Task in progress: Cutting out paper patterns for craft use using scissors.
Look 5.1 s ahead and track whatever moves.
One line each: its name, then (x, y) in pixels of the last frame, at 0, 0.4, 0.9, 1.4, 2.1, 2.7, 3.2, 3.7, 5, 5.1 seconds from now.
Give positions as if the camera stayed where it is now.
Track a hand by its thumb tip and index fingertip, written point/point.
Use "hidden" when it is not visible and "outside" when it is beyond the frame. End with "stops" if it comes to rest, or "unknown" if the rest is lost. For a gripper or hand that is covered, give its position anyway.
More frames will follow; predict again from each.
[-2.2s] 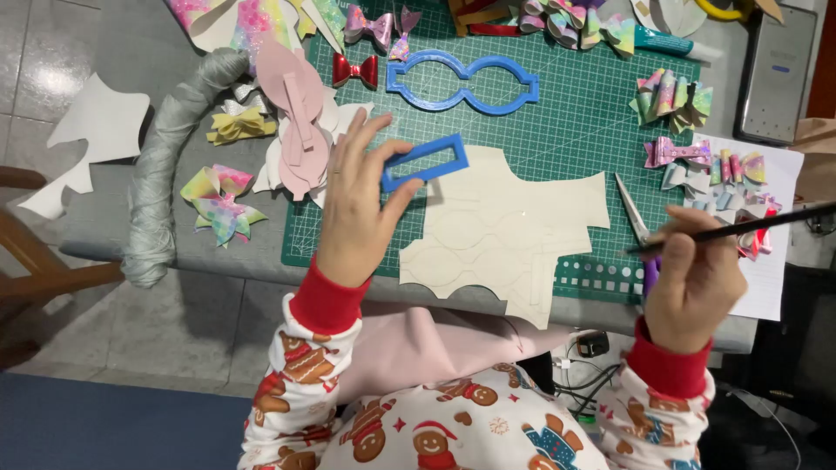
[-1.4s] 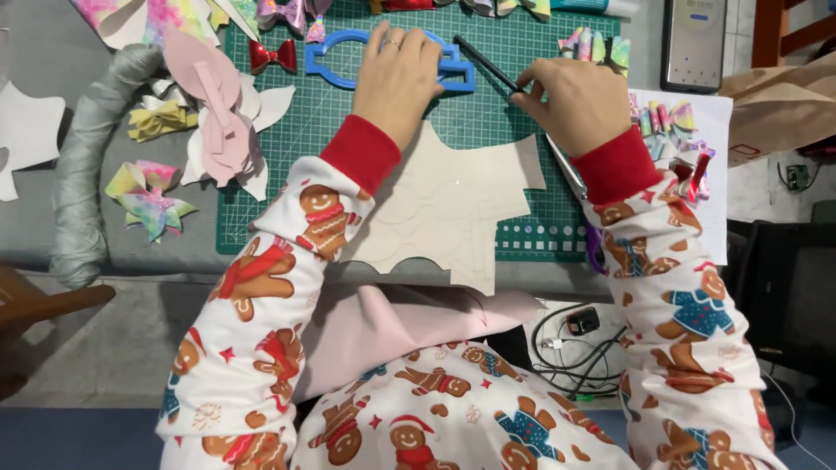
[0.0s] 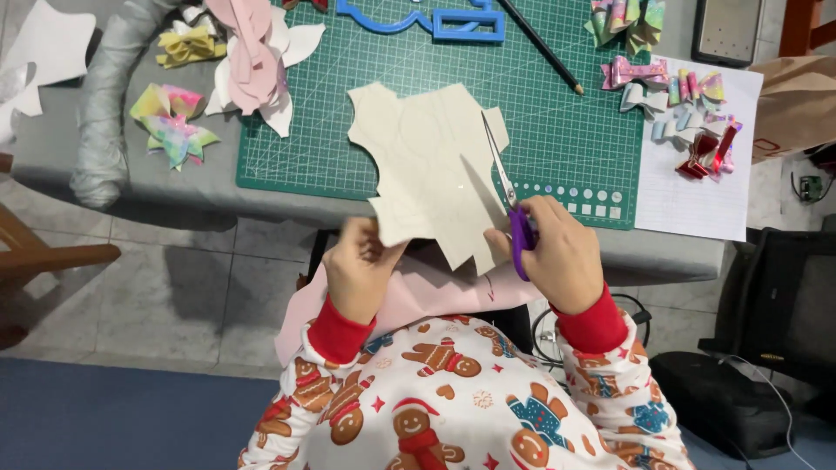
purple-handled scissors: (513, 209) (517, 266) (480, 315) (466, 298) stops
left hand: (408, 232)/(383, 235) (439, 261)/(440, 257) (440, 260)/(440, 262) stops
right hand: (494, 234)/(519, 216) (499, 315)/(514, 296) (480, 364)/(493, 362) (463, 344)/(475, 343) (459, 341)/(471, 338) (458, 343)/(472, 341) stops

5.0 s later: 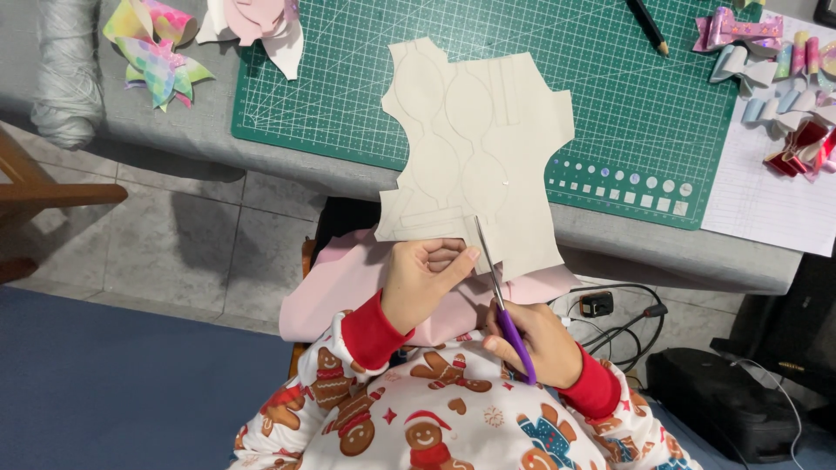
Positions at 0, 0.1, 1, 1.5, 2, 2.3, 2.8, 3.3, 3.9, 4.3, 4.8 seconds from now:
cream sheet with traced patterns: (477, 157) (477, 157) (479, 159) (475, 164) (481, 171) (481, 173) (482, 177) (485, 183) (487, 187) (499, 186) (519, 187)
left hand: (474, 258)/(471, 256) (473, 258)/(471, 256) (468, 250)/(465, 238) (466, 241)/(465, 221) (472, 251)/(473, 237) (472, 251)/(473, 238) (473, 258)/(478, 241) (476, 263)/(485, 251) (480, 253)/(473, 254) (472, 258)/(467, 258) (469, 257)/(475, 260)
right hand: (479, 346)/(500, 342) (480, 346)/(500, 343) (486, 349)/(504, 347) (487, 352)/(504, 348) (486, 347)/(502, 341) (486, 347)/(504, 342) (487, 348)/(505, 343) (491, 341)/(504, 339) (499, 341)/(519, 338) (507, 346)/(528, 348) (480, 349)/(496, 345)

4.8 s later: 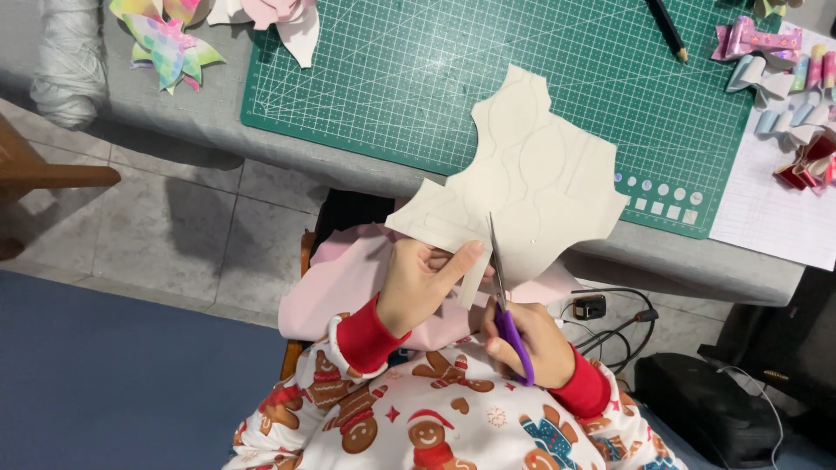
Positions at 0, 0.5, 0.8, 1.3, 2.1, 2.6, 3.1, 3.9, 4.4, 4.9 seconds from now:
purple-handled scissors: (503, 302) (507, 294) (518, 300) (528, 293) (528, 295) (530, 297) (530, 295) (528, 293) stops
cream sheet with traced patterns: (529, 185) (542, 199) (548, 205) (553, 211) (553, 214) (554, 214) (558, 216) (560, 216) (562, 218) (566, 219)
left hand: (476, 254)/(481, 257) (484, 255)/(482, 264) (478, 246)/(474, 257) (483, 257)/(481, 257) (484, 259)/(482, 262) (482, 260)/(481, 261) (474, 254)/(470, 251) (476, 254)/(475, 251) (463, 245)/(463, 241) (472, 250)/(472, 245)
right hand: (482, 346)/(497, 343) (496, 340)/(504, 341) (518, 343)/(529, 339) (527, 339)/(550, 334) (525, 341)/(550, 336) (528, 340)/(554, 336) (529, 338)/(553, 332) (528, 335)/(551, 330) (527, 337)/(550, 335) (517, 333)/(538, 332)

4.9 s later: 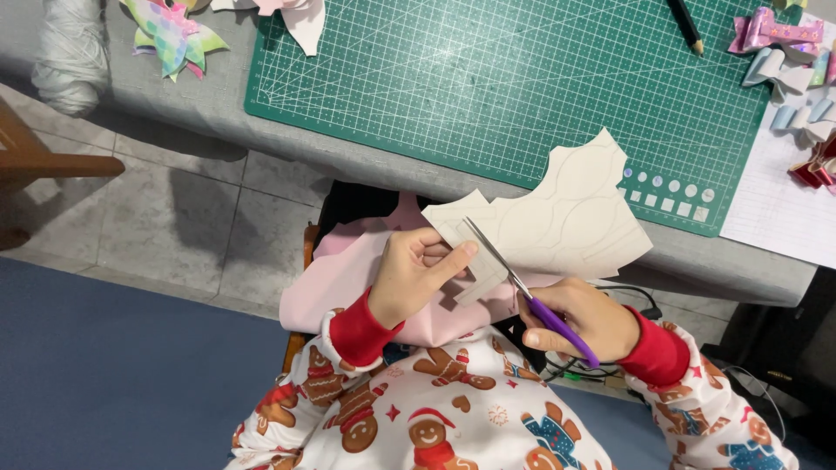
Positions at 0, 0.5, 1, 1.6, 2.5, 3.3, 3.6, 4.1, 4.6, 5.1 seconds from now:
purple-handled scissors: (526, 294) (524, 303) (515, 283) (520, 278) (533, 257) (543, 188) (567, 164) (621, 161) (666, 160) (575, 244)
cream sheet with traced patterns: (571, 219) (586, 225) (595, 201) (599, 205) (613, 212) (615, 150) (608, 87) stops
L-shaped cream cutout: hidden hidden hidden hidden hidden (507, 144) (479, 128) (521, 168) (534, 160) (536, 145)
left hand: (475, 250)/(475, 245) (486, 234)/(490, 226) (477, 233)/(495, 220) (477, 226)/(496, 210) (488, 214)/(508, 218) (497, 121)/(514, 129) (472, 121)/(478, 125) (522, 172)/(529, 149) (569, 209)/(557, 160) (582, 169)/(563, 161)
right hand: (521, 334)/(542, 333) (517, 350)/(521, 346) (498, 332)/(493, 336) (510, 322)/(493, 326) (520, 306)/(494, 297) (528, 209)/(516, 238) (545, 192)/(524, 209) (557, 191)/(553, 184) (592, 179)/(590, 173) (536, 313)/(529, 267)

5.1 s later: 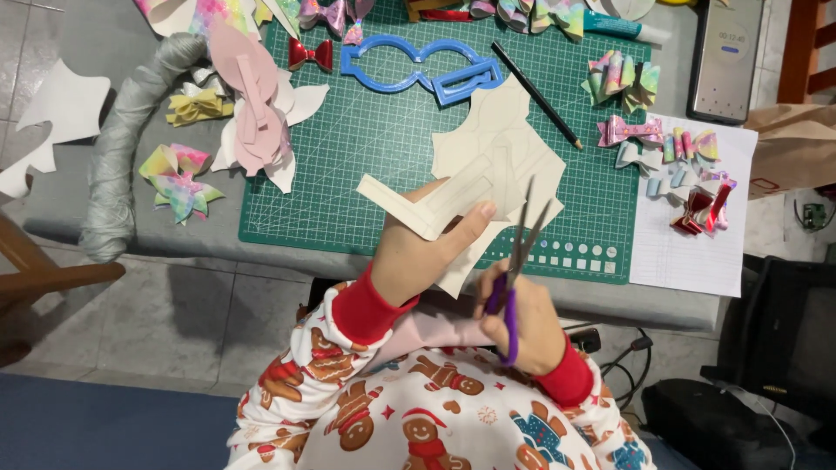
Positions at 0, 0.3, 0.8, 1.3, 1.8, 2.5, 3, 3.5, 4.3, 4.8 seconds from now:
L-shaped cream cutout: (457, 195) (470, 199) (472, 205) (472, 209) (472, 210) (470, 209) (474, 215) (475, 215) (477, 223) (477, 224)
left hand: (491, 207)/(482, 204) (500, 211)/(486, 224) (507, 220)/(490, 235) (507, 223)/(488, 237) (506, 224)/(488, 236) (503, 219)/(491, 223) (506, 229)/(494, 232) (503, 226)/(495, 227) (511, 230)/(503, 242) (518, 233)/(509, 242)
right hand: (486, 332)/(482, 298) (467, 327)/(473, 302) (471, 327)/(478, 307) (471, 325)/(481, 310) (468, 321)/(483, 312) (465, 321)/(482, 312) (466, 322)/(483, 311) (469, 313)/(486, 310) stops

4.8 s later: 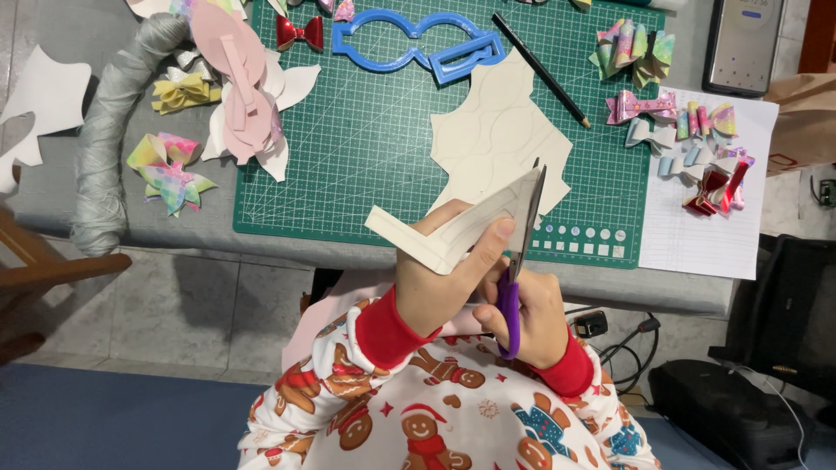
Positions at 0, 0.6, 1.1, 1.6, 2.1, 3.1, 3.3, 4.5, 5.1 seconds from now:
purple-handled scissors: (515, 269) (521, 265) (521, 264) (529, 261) (527, 260) (535, 257) (578, 241) (563, 234) (584, 225)
L-shaped cream cutout: (477, 221) (482, 228) (482, 229) (486, 237) (485, 237) (455, 236) (435, 235) (459, 232) (465, 207)
left hand: (520, 230)/(511, 240) (517, 234)/(509, 241) (516, 234)/(510, 242) (515, 240)/(510, 250) (515, 239)/(511, 251) (484, 242)/(477, 248) (460, 243)/(454, 236) (475, 258)/(460, 275) (495, 230)/(467, 259)
right hand: (472, 309)/(493, 306) (482, 309)/(499, 304) (480, 302)/(501, 308) (486, 301)/(499, 307) (486, 293)/(500, 306) (510, 286)/(510, 301) (521, 260)/(542, 267) (510, 254)/(534, 257) (522, 244)/(544, 245)

